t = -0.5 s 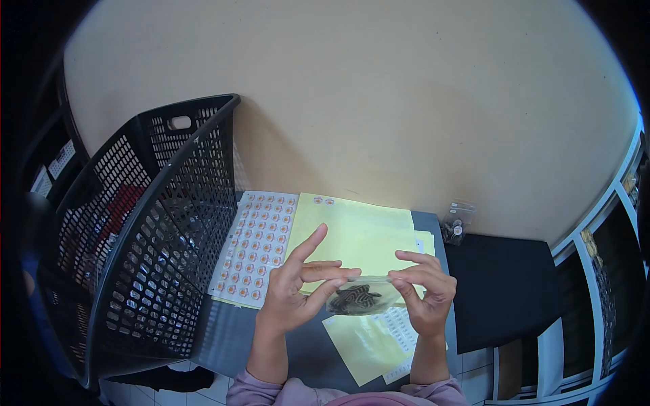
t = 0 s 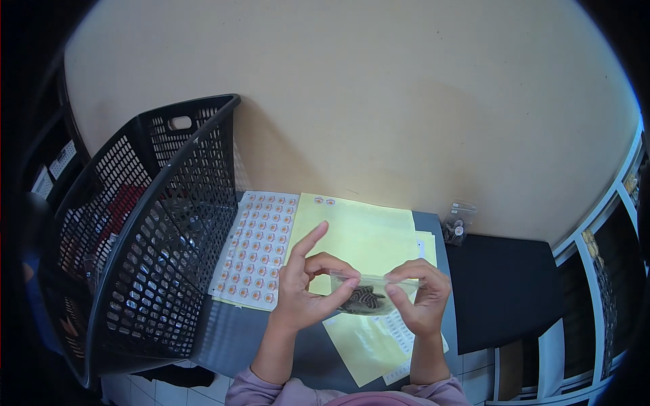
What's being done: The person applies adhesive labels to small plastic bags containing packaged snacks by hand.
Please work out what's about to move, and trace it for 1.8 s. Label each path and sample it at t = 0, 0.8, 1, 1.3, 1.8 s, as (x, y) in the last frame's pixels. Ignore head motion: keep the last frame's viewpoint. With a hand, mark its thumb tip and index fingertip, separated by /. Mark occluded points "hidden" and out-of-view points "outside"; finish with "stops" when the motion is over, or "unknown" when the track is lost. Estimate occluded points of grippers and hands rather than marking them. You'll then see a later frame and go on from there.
small clear plastic bag with dark contents: (367, 295) (363, 291) (364, 288) (341, 299) (256, 303)
left hand: (355, 278)/(322, 222) (354, 280)/(325, 225) (349, 279)/(327, 234) (325, 286)/(319, 241) (230, 269)/(238, 243)
right hand: (390, 280)/(393, 278) (378, 280)/(381, 275) (383, 277)/(385, 275) (373, 289)/(368, 285) (327, 295)/(319, 267)

